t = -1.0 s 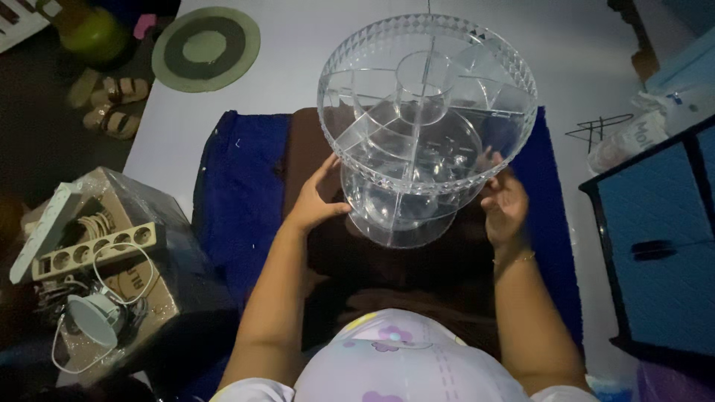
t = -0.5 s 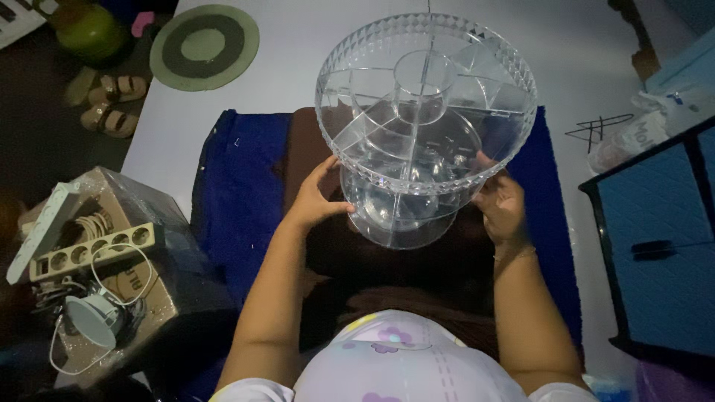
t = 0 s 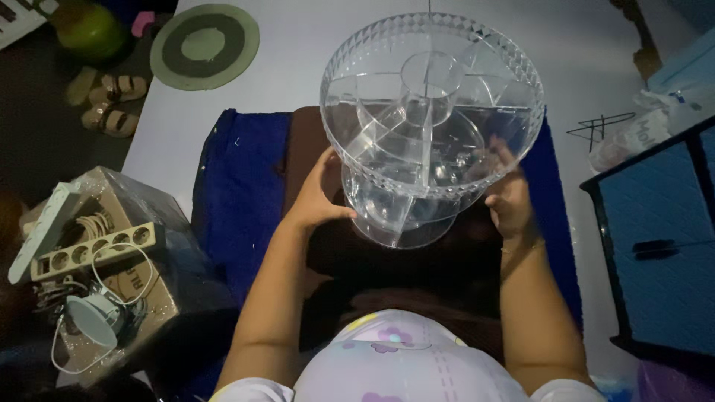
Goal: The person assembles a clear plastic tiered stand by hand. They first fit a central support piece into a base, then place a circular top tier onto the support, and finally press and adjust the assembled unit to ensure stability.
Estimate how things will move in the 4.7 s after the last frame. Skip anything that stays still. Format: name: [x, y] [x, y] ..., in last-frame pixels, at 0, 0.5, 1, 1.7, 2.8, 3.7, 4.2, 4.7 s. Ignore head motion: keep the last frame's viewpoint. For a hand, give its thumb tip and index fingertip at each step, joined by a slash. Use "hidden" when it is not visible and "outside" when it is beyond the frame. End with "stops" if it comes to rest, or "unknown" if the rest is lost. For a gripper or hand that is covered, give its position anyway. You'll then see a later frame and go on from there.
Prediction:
left hand: [356, 220]/[339, 148] [362, 220]/[348, 147] [363, 219]/[346, 149] [339, 139]/[298, 48] [427, 130]/[416, 66] [402, 124]/[384, 59] [401, 135]/[382, 68] [395, 127]/[379, 65]
right hand: [486, 199]/[492, 140] [476, 200]/[477, 140] [473, 199]/[477, 142] [565, 133]/[568, 55] [436, 137]/[446, 80] [478, 98]/[475, 59] [475, 106]/[471, 65] [475, 99]/[471, 63]

